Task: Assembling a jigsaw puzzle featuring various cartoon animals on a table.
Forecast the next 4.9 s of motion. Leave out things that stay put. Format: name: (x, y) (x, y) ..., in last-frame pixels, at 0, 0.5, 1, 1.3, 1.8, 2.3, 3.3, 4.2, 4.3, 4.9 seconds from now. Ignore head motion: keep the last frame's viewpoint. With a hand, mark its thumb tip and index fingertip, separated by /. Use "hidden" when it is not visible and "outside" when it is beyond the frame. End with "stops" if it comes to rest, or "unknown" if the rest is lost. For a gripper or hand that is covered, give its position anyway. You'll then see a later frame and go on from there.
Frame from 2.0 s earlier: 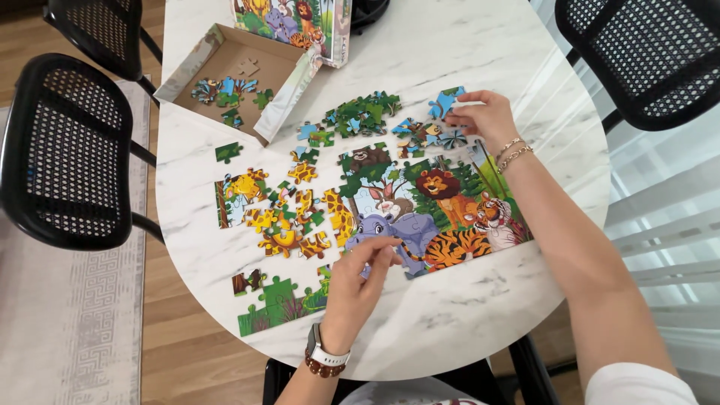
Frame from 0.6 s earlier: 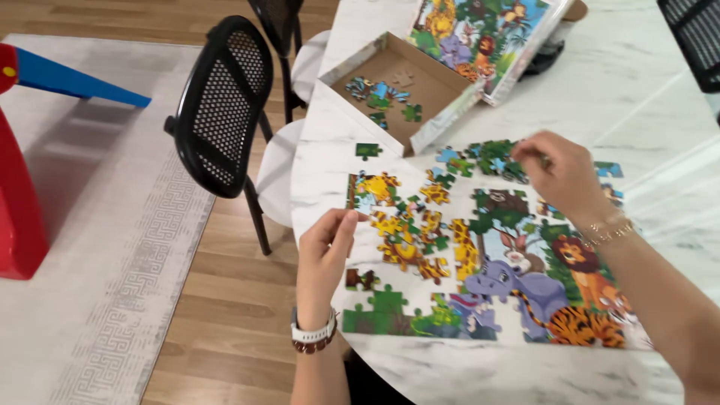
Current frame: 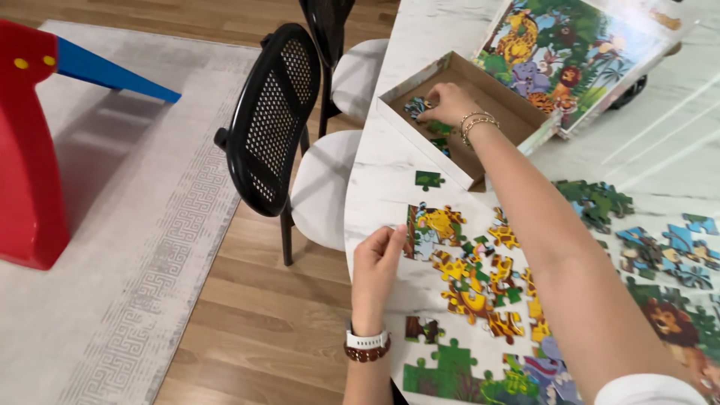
dark palm-frond puzzle piece: (417, 108) (433, 98) (486, 115) (622, 169) (677, 246) hidden hidden hidden hidden hidden
blue puzzle piece with leaf tips: hidden hidden (431, 99) (431, 99) (431, 99) (431, 99) (433, 91) (621, 222) (642, 236) (659, 264)
left hand: (402, 228)/(406, 250) (397, 228)/(401, 251) (396, 228)/(403, 251) (401, 231)/(409, 252) (407, 232)/(412, 258) (407, 229)/(414, 250) (407, 219)/(410, 245) (390, 227)/(394, 249) (390, 229)/(394, 251) (379, 222)/(383, 244)
right hand: (420, 119)/(431, 98) (441, 89)/(443, 86) (501, 104)/(499, 99) (642, 168)/(634, 155) (705, 243)/(694, 235) (608, 162)/(594, 167) (440, 89)/(442, 82) (639, 229)/(619, 199) (660, 244)/(639, 215) (676, 278)/(667, 253)

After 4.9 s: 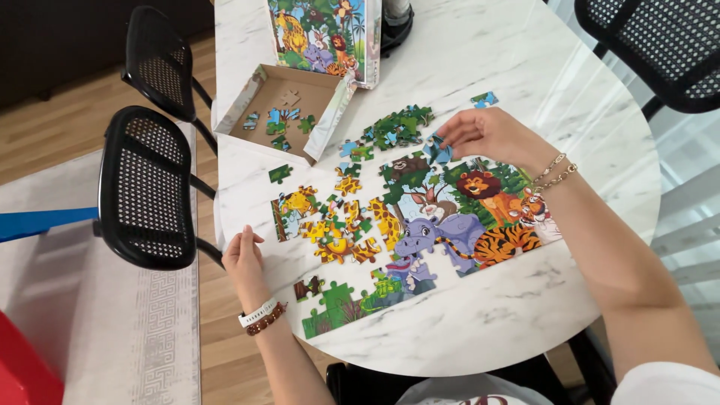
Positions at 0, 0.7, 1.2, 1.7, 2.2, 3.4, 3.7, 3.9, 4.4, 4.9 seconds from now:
palm-crown puzzle piece: (493, 135) (493, 135) (493, 135) (493, 135) (493, 135) (507, 127) (518, 135) (514, 132) (514, 138) (509, 139)
blue puzzle piece with leaf tips: (438, 150) (442, 137) (437, 141) (503, 86) (519, 125) (536, 95) (545, 88) (543, 90) (538, 97) (522, 110)
left hand: (245, 227)/(259, 243) (244, 227)/(257, 244) (244, 229)/(258, 245) (249, 226)/(261, 241) (450, 179)/(448, 166) (500, 133)/(492, 128) (509, 130)/(502, 128) (505, 128)/(498, 128) (504, 134)/(495, 134) (495, 130)/(494, 124)
right hand: (454, 153)/(441, 138) (448, 140)/(439, 132) (445, 140)/(443, 137) (510, 90)/(510, 87) (525, 130)/(513, 121) (542, 98)/(539, 87) (550, 93)/(549, 81) (549, 94)/(546, 82) (542, 99)/(540, 89) (525, 111)/(522, 102)

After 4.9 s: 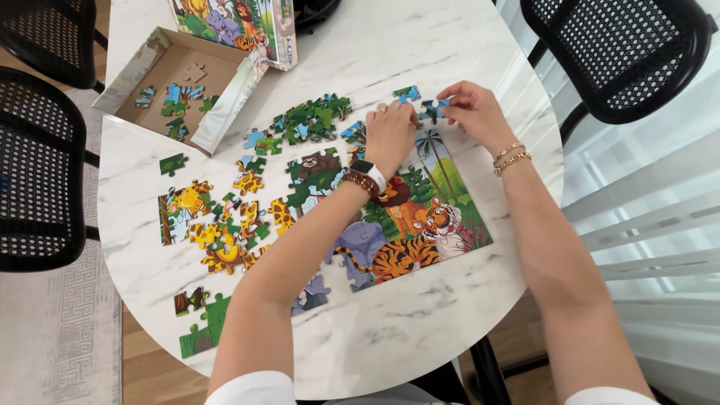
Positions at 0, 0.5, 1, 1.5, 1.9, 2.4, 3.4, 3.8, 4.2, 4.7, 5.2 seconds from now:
blue puzzle piece with leaf tips: (434, 110) (417, 118) (422, 121) (423, 123) (422, 122) (421, 124) (411, 126) stops
blue puzzle piece with dark green streaks: (145, 97) (145, 97) (145, 97) (145, 97) (145, 97) (145, 97) (145, 97) (145, 97) (145, 97) (145, 97) (192, 99)
left hand: (414, 128)/(413, 121) (393, 123)/(395, 117) (408, 146)/(417, 134) (407, 146)/(416, 140) (405, 150)/(417, 139) (404, 148)/(415, 141) (306, 147)/(324, 94) (159, 207)/(134, 174) (162, 163)/(152, 145) (177, 136)/(156, 123) (172, 136)/(159, 120)
right hand: (442, 110)/(439, 99) (424, 120)/(419, 113) (424, 123)/(421, 113) (430, 125)/(425, 111) (434, 117)/(427, 110) (429, 128)/(425, 114) (456, 79)/(457, 48) (452, 84)/(461, 52) (356, 121)/(346, 103) (183, 100)/(177, 85) (198, 108)/(214, 94)

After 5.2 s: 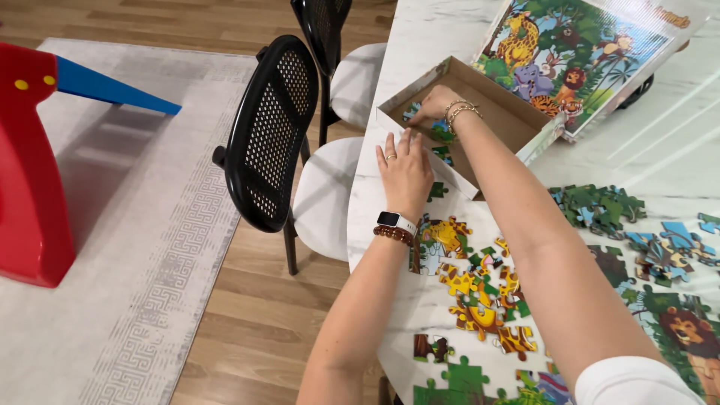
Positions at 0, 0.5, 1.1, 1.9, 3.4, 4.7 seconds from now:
blue puzzle piece with dark green streaks: (412, 113) (461, 100) (703, 232) outside (715, 275) (694, 263)
left hand: (422, 152)/(416, 133) (417, 156)/(413, 135) (451, 163)/(455, 137) (657, 276)/(682, 251) (691, 263)/(676, 256) (665, 269)/(678, 244)
right hand: (411, 122)/(430, 115) (472, 101)/(473, 93) (702, 225)/(693, 206) outside outside/(716, 252) (707, 257)/(707, 244)

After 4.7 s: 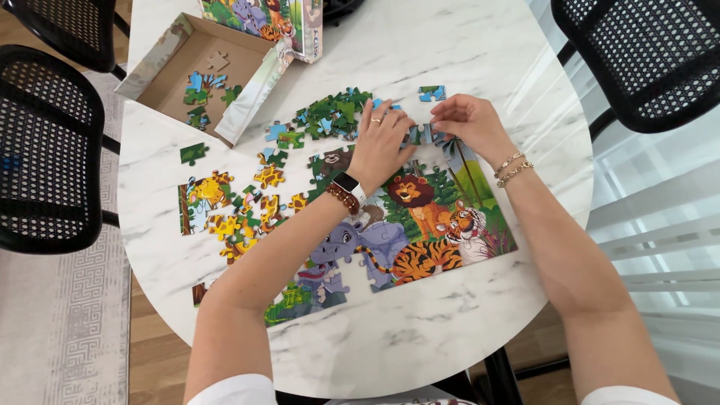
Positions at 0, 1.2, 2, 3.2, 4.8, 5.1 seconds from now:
left hand: (412, 149)/(410, 124) (420, 160)/(412, 141) (421, 155)/(418, 144) (236, 146)/(231, 126) (208, 136)/(204, 112) (223, 148)/(230, 131)
right hand: (438, 125)/(435, 114) (449, 113)/(450, 106) (438, 152)/(433, 139) (436, 123)/(436, 118) unknown

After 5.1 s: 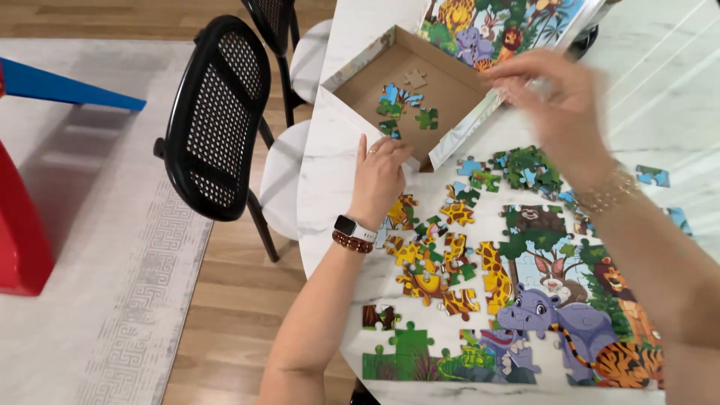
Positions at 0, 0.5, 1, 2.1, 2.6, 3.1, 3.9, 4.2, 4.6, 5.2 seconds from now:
green foliage puzzle piece: (428, 118) (427, 122) (424, 76) (440, 131) (478, 160) hidden hidden hidden hidden hidden
tree-trunk puzzle piece with cardboard back: (415, 79) (415, 79) (420, 84) (431, 150) (442, 159) (460, 177) (476, 261) (466, 258) (462, 259) (458, 272)
left hand: (394, 164)/(410, 150) (391, 155)/(393, 124) (384, 141)/(365, 111) (428, 154)/(432, 155) (432, 160)/(439, 167) (442, 174)/(453, 177) (471, 248)/(470, 242) (464, 238)/(464, 238) (423, 157)/(432, 172) (417, 151)/(423, 163)
right hand: (516, 91)/(506, 78) (434, 136)/(434, 110) (417, 86)/(432, 84) (457, 162)/(443, 116) (494, 168)/(487, 157) (469, 177)/(465, 173) (488, 252)/(490, 245) (491, 252)/(493, 249) (492, 262)/(487, 252) (485, 264)/(481, 256)

